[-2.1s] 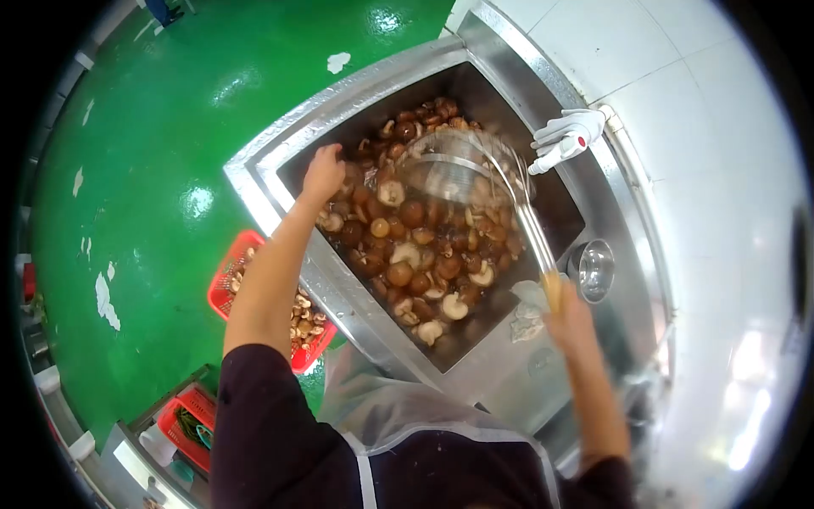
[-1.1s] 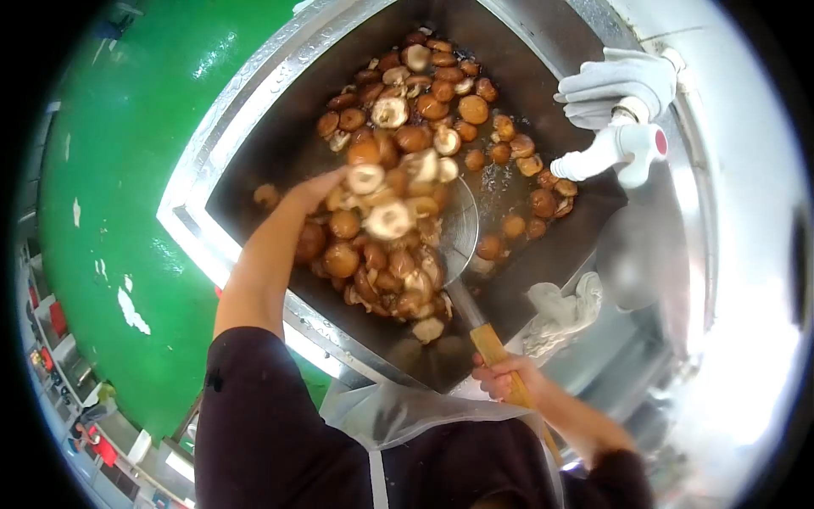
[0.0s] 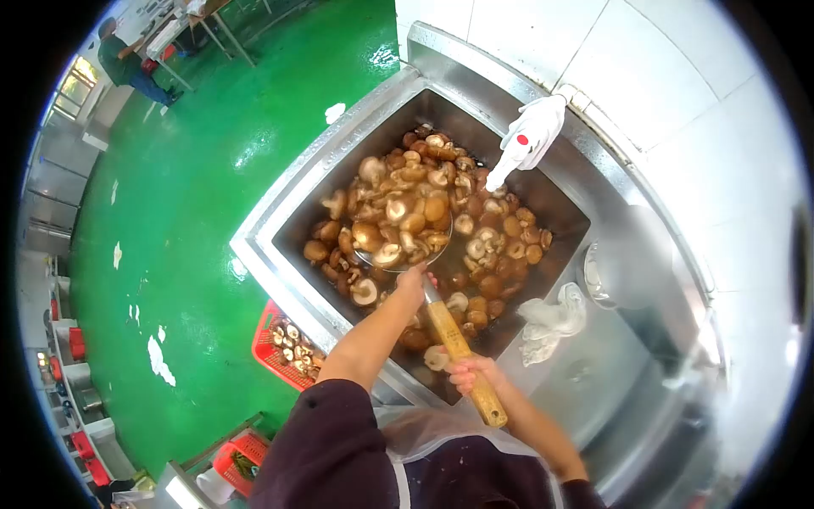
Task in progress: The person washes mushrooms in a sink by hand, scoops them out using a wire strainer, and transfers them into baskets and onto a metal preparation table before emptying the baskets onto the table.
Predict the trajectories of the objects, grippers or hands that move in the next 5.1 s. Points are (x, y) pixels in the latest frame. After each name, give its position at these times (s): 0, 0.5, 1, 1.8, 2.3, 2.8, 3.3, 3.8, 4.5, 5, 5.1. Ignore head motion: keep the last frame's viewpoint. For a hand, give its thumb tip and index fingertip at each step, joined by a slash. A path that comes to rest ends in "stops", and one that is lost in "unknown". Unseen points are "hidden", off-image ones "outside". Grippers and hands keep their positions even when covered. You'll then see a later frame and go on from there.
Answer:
wire strainer with wooden handle: (425, 280) (465, 370) outside outside outside outside outside outside outside (505, 330) (503, 265)
scoop of brown mushrooms: (401, 216) (433, 293) (358, 502) outside outside outside hidden hidden hidden hidden hidden
left hand: (425, 261)/(425, 266) (468, 336)/(471, 340) (436, 473)/(444, 472) outside outside outside outside outside outside (294, 383)/(284, 367) (303, 328)/(296, 310)
right hand: (465, 359)/(445, 351) (509, 471)/(484, 456) outside outside outside outside outside outside outside (484, 381)/(504, 370) (483, 319)/(505, 311)

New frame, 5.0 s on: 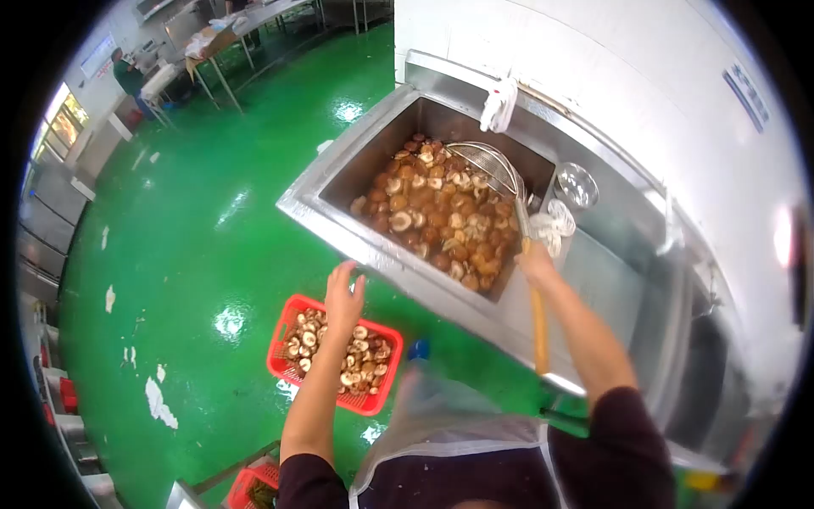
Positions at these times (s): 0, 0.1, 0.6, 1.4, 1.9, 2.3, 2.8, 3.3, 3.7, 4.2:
wire strainer with wooden handle: (520, 210) (504, 178) (488, 207) (495, 210) (452, 205) (477, 204) (515, 274) (466, 449) outside hidden
scoop of brown mushrooms: hidden hidden hidden (438, 250) (419, 218) (452, 200) (473, 225) (376, 392) outside hidden
left hand: (361, 279)/(352, 263) (366, 232)/(360, 217) (368, 203)/(369, 192) (380, 200)/(371, 206) (415, 176)/(407, 190) (448, 186)/(449, 167) (395, 261)/(384, 239) outside outside outside
right hand: (518, 257)/(529, 251) (501, 220)/(514, 214) (532, 246)/(532, 234) (520, 226)/(522, 226) (471, 224)/(466, 228) (510, 228)/(499, 230) (562, 321)/(544, 321) (548, 457)/(524, 458) outside unknown

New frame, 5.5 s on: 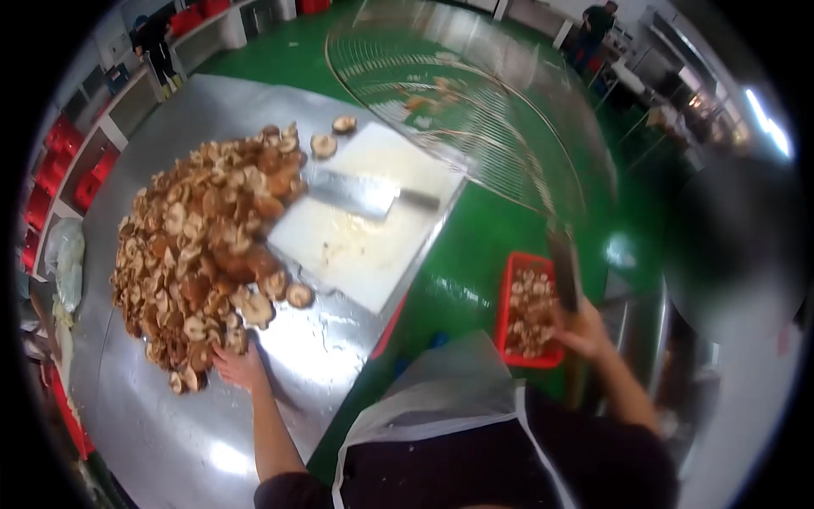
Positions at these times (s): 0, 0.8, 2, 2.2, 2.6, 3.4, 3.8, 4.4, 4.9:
wire strainer with wooden handle: (556, 227) (665, 418) (697, 368) (708, 357) (703, 365) (685, 364) (695, 364) (705, 391) (671, 402)
scoop of brown mushrooms: hidden hidden hidden hidden hidden (667, 347) (683, 349) (714, 363) (690, 374)
left hand: (249, 343)/(213, 345) (383, 399)/(364, 399) (687, 307)/(692, 302) (689, 307)/(692, 305) (675, 309)/(674, 303) (677, 340)/(668, 336) (696, 365)/(696, 363) (610, 340)/(606, 335) (450, 457)/(433, 453)
right hand: (557, 333)/(559, 301) (644, 458)/(651, 453) (699, 389)/(700, 389) (706, 377)/(709, 375) (702, 374)/(703, 373) (692, 375)/(683, 371) (699, 379)/(692, 371) (703, 417)/(699, 403) (671, 442)/(661, 435)

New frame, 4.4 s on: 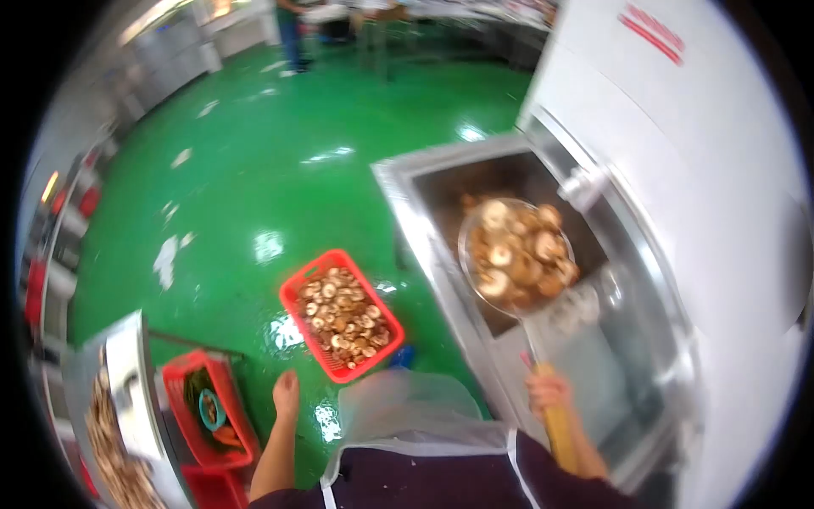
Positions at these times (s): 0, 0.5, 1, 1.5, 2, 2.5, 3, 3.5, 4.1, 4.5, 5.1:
wire strainer with wooden handle: (528, 324) (328, 472) outside hidden hidden (131, 475) (228, 498) (518, 277) (526, 206) (534, 236) (575, 230)
scoop of brown mushrooms: (519, 255) (234, 468) hidden hidden hidden hidden hidden hidden hidden hidden hidden
left hand: (295, 378)/(292, 372) outside outside outside outside outside outside (271, 449)/(265, 441) (341, 263)/(342, 259) (445, 155)/(452, 153) (494, 198)/(498, 194)
right hand: (555, 378)/(528, 356) outside/(378, 504) outside unknown

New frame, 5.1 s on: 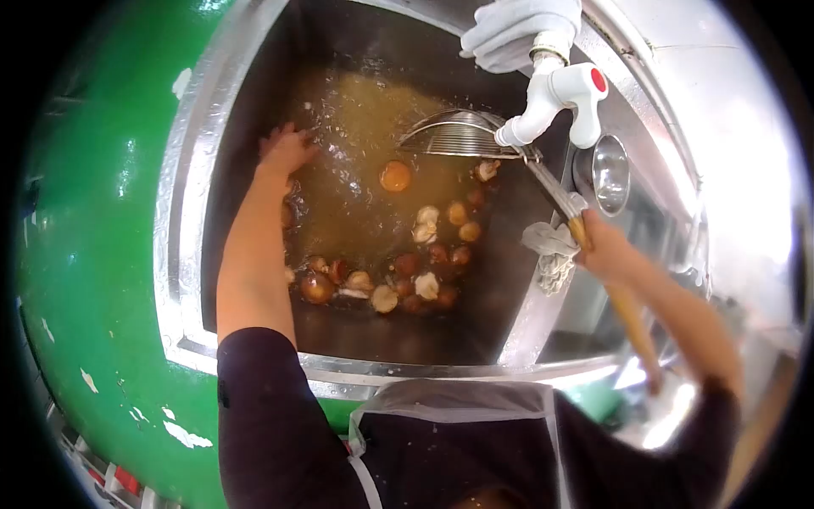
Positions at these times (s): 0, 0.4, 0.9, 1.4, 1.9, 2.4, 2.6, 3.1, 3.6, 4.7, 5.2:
wire strainer with wooden handle: (532, 162) (495, 297) (434, 311) (495, 334) (395, 227) (408, 277) (459, 290) (508, 224) (511, 244) (526, 271) (531, 324)
scoop of brown mushrooms: (413, 267) (407, 280) (356, 256) (410, 266) (314, 174) (313, 219) (365, 216) (416, 140) (440, 164) (462, 189) (476, 223)
left hand: (307, 152)/(305, 131) (334, 260)/(321, 267) (412, 309)/(406, 285) (248, 268)/(250, 248) (267, 277)/(261, 273) (286, 199)/(267, 167) (356, 244)/(349, 211) (484, 198)/(482, 181) (333, 305)/(324, 282) (284, 174)/(280, 153) (335, 301)/(330, 289)
right hand: (580, 253)/(585, 226) (533, 372)/(524, 357) (492, 367)/(473, 361) (549, 387)/(528, 384) (447, 297)/(435, 286) (484, 342)/(462, 334) (526, 349)/(504, 343) (574, 306)/(544, 296) (578, 333)/(549, 320) (580, 363)/(553, 351) (573, 408)/(549, 395)

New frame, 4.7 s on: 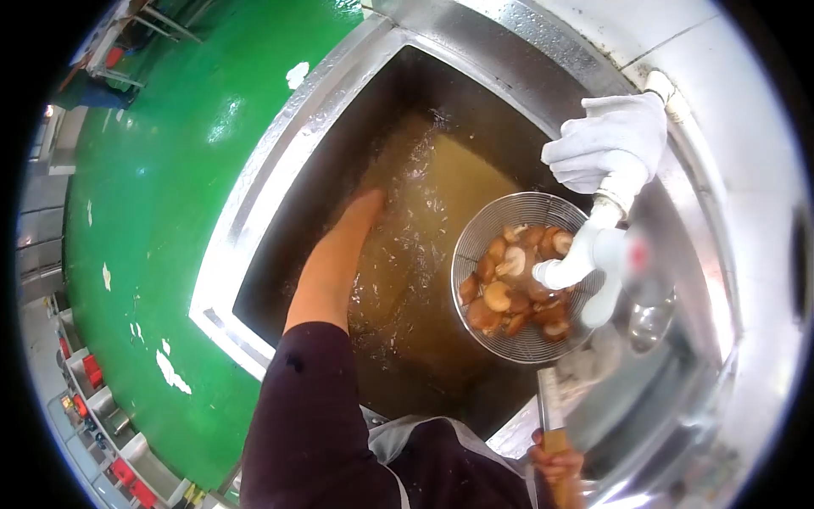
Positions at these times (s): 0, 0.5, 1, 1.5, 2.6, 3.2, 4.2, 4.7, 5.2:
wire strainer with wooden handle: (546, 366) (532, 411) (533, 412) (553, 454) outside outside outside outside outside
scoop of brown mushrooms: (521, 282) (522, 308) (525, 307) (528, 357) outside outside hidden hidden hidden
left hand: (384, 214)/(387, 195) (384, 333)/(384, 322) (379, 358)/(369, 357) (513, 437)/(504, 419) outside outside unknown
right hand: (559, 458)/(541, 441) (537, 498)/(522, 478) (534, 501)/(520, 479) outside/(559, 495) outside outside unknown

